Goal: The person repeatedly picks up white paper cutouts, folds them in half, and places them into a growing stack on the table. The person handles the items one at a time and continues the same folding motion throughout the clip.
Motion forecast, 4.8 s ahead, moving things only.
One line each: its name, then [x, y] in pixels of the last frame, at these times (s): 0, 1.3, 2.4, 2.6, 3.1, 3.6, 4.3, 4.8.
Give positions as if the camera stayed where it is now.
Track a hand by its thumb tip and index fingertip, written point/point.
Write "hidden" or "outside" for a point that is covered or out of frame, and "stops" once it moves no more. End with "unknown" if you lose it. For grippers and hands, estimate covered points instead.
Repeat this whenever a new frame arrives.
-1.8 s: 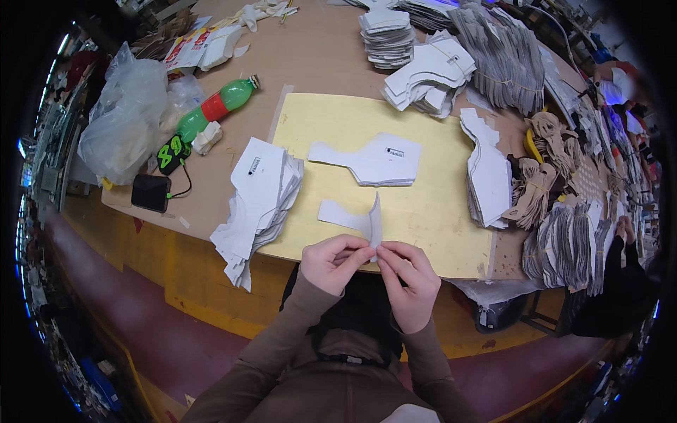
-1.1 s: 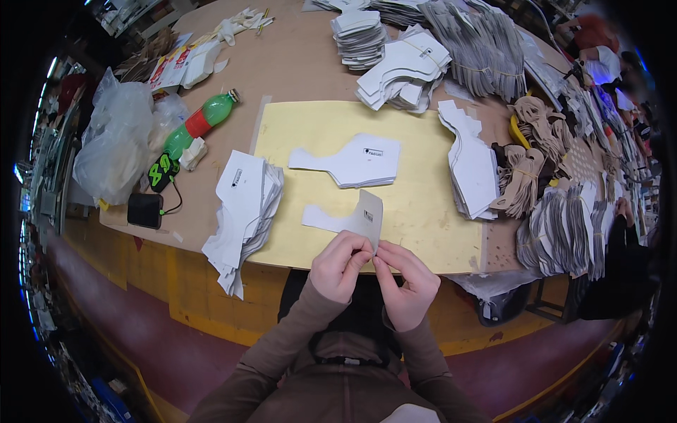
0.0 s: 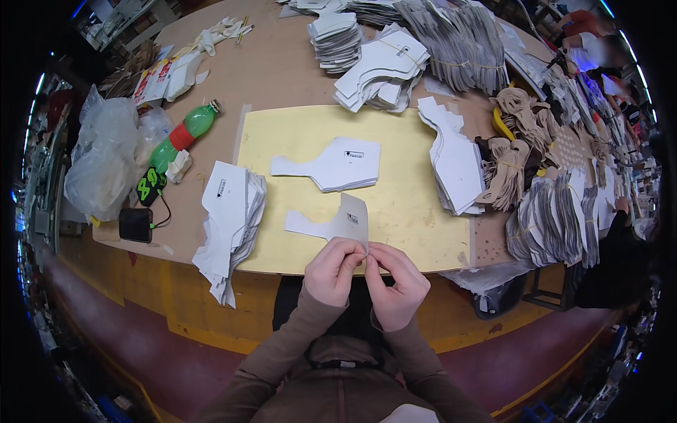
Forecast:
white shoe-upper cutout with slot and backing: [343, 223] [350, 231] [345, 226] [344, 230] [350, 248] [333, 254] [344, 256] [364, 237]
small FAGUO logo label: [352, 218] [360, 225] [356, 227] [356, 231] [346, 235] [317, 239] [348, 249] [361, 238]
left hand: [357, 253]/[357, 251] [359, 263]/[359, 260] [362, 261]/[354, 260] [362, 263]/[354, 263] [316, 255]/[334, 248] [275, 255]/[302, 229] [331, 271]/[315, 275] [351, 273]/[331, 279]
right hand: [371, 258]/[373, 249] [369, 260]/[374, 241] [372, 263]/[370, 253] [363, 269]/[365, 256] [400, 255]/[404, 257] [402, 249]/[405, 251] [352, 272]/[351, 252] [367, 263]/[370, 256]

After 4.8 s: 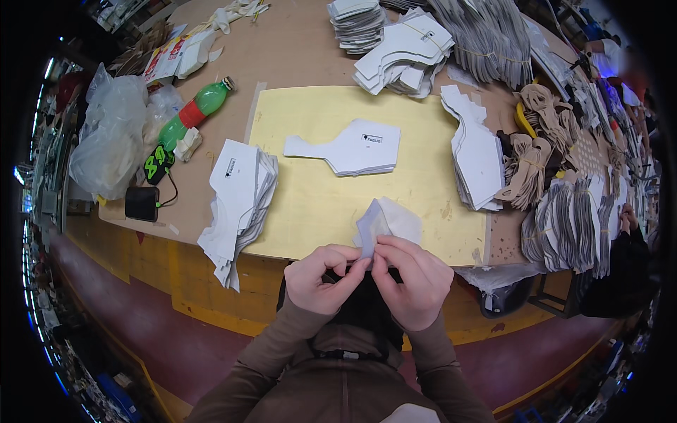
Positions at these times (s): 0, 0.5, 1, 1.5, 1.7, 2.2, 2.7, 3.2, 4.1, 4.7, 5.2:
white shoe-upper cutout with slot and backing: [379, 226] [373, 244] [369, 246] [395, 258] [347, 226] [353, 226] [339, 229] [367, 237] [338, 231] [344, 231] [346, 244]
small FAGUO logo label: [376, 227] [366, 234] [374, 244] [389, 255] [335, 218] [346, 215] [329, 216] [364, 229] [356, 238] [359, 243] [362, 247]
left hand: [362, 263]/[341, 268] [340, 260]/[308, 263] [354, 269]/[325, 273] [352, 268]/[323, 275] [310, 245]/[282, 245] [314, 244]/[287, 237] [293, 237]/[267, 230] [331, 251]/[301, 247] [354, 257]/[331, 269] [346, 259]/[324, 265] [345, 256]/[350, 249]
right hand: [379, 254]/[383, 247] [437, 233]/[446, 220] [379, 249]/[383, 241] [493, 239]/[492, 238] [533, 270]/[536, 262] [455, 313]/[453, 282] [446, 344]/[433, 348] [386, 282]/[392, 267] [369, 255]/[370, 248] [369, 250]/[369, 236] [371, 248]/[368, 243]

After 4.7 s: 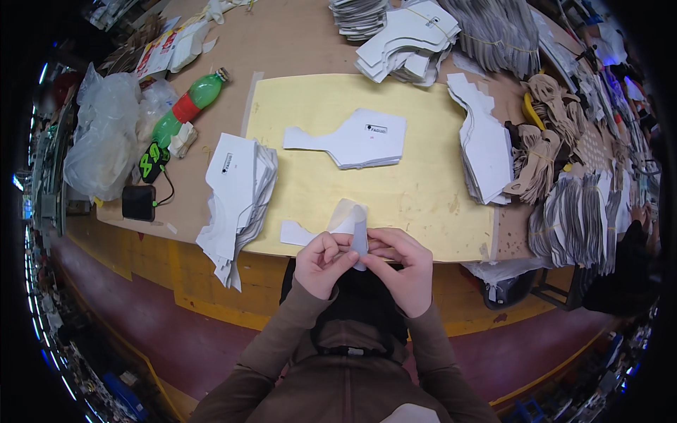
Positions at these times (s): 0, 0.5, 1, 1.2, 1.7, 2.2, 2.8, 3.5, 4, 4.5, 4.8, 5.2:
white shoe-upper cutout with slot and backing: [348, 226] [350, 240] [330, 277] [254, 301] [361, 296] [389, 262] [386, 239] stops
small FAGUO logo label: [364, 238] [367, 243] [373, 248] [401, 223] [398, 217] [398, 217] [398, 221] stops
left hand: [350, 255]/[327, 262] [349, 253]/[354, 244] [295, 290]/[302, 270] [212, 343]/[237, 313] [347, 293]/[365, 283] [380, 260]/[375, 248] [379, 230]/[370, 213] stops
right hand: [374, 246]/[374, 232] [376, 244]/[373, 239] [395, 236]/[388, 232] [418, 225]/[413, 220] [421, 235]/[423, 221] [423, 241]/[416, 235] [422, 230]/[424, 225] [421, 232]/[424, 232] stops

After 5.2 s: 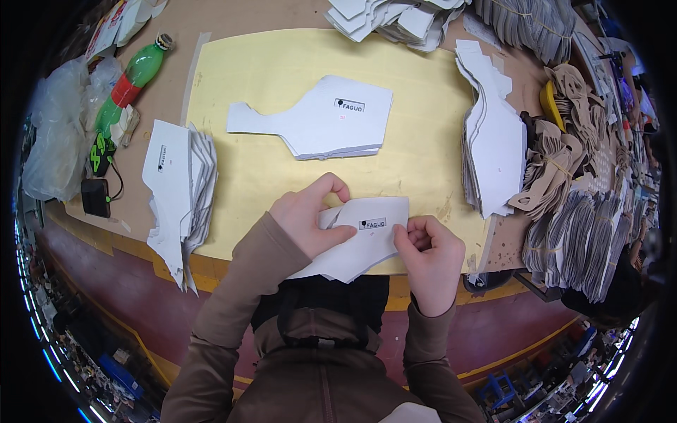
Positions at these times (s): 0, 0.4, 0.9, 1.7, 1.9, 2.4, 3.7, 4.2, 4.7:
left hand: [347, 232]/[338, 203] [347, 231]/[338, 201] [347, 232]/[339, 202] [350, 232]/[339, 201] [348, 233]/[339, 201] [349, 232]/[340, 201] [353, 235]/[367, 218] [352, 244]/[364, 228] [350, 254]/[365, 226]
right hand: [398, 228]/[407, 233] [400, 228]/[412, 220] [396, 229]/[412, 211] [395, 229]/[398, 219] [392, 234]/[389, 223] [393, 245]/[380, 231] [396, 226]/[410, 215] [395, 223]/[408, 223] [397, 232]/[389, 211]

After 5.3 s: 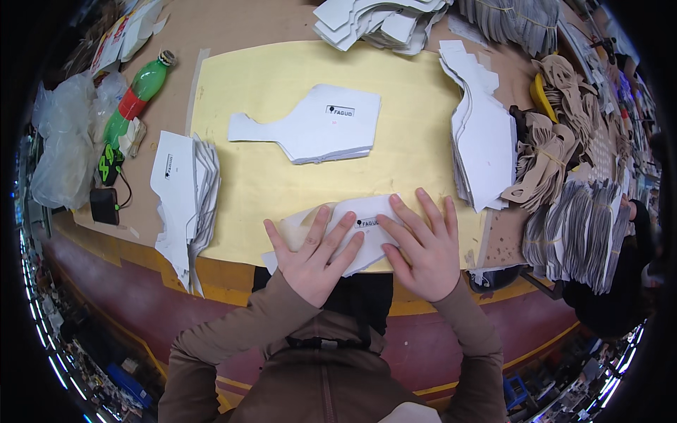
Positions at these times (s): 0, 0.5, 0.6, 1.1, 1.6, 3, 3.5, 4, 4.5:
left hand: [335, 257]/[355, 236] [337, 260]/[359, 234] [338, 259]/[359, 234] [335, 262]/[348, 239] [336, 259]/[349, 239] [346, 264]/[368, 237] [346, 259]/[368, 234] [346, 260]/[368, 235] [358, 277]/[367, 232]
right hand: [389, 245]/[381, 220] [390, 249]/[376, 228] [388, 248]/[372, 226] [396, 242]/[389, 217] [390, 238]/[384, 209] [394, 245]/[385, 230] [394, 244]/[387, 230] [396, 243]/[389, 231] [400, 233]/[409, 221]

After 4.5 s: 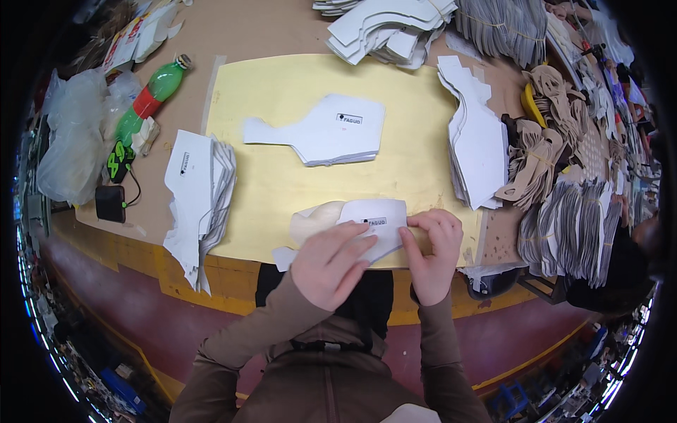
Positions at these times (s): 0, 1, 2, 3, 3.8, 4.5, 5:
white shoe-upper cutout with slot and backing: [358, 228] [329, 229] [328, 219] [319, 204] [323, 219] [320, 223] [310, 220]
small FAGUO logo label: [374, 221] [319, 206] [312, 208] hidden hidden hidden hidden
left hand: [363, 275]/[372, 231] [311, 237]/[299, 198] [352, 240]/[311, 185] [308, 211]/[306, 185] [290, 219]/[286, 202] [286, 224]/[286, 209] [286, 224]/[286, 209]
right hand: [402, 234]/[411, 221] [381, 252]/[397, 208] [368, 242]/[367, 228] [305, 242]/[299, 206] [370, 244]/[374, 231] [374, 244]/[376, 230] [319, 245]/[324, 205]

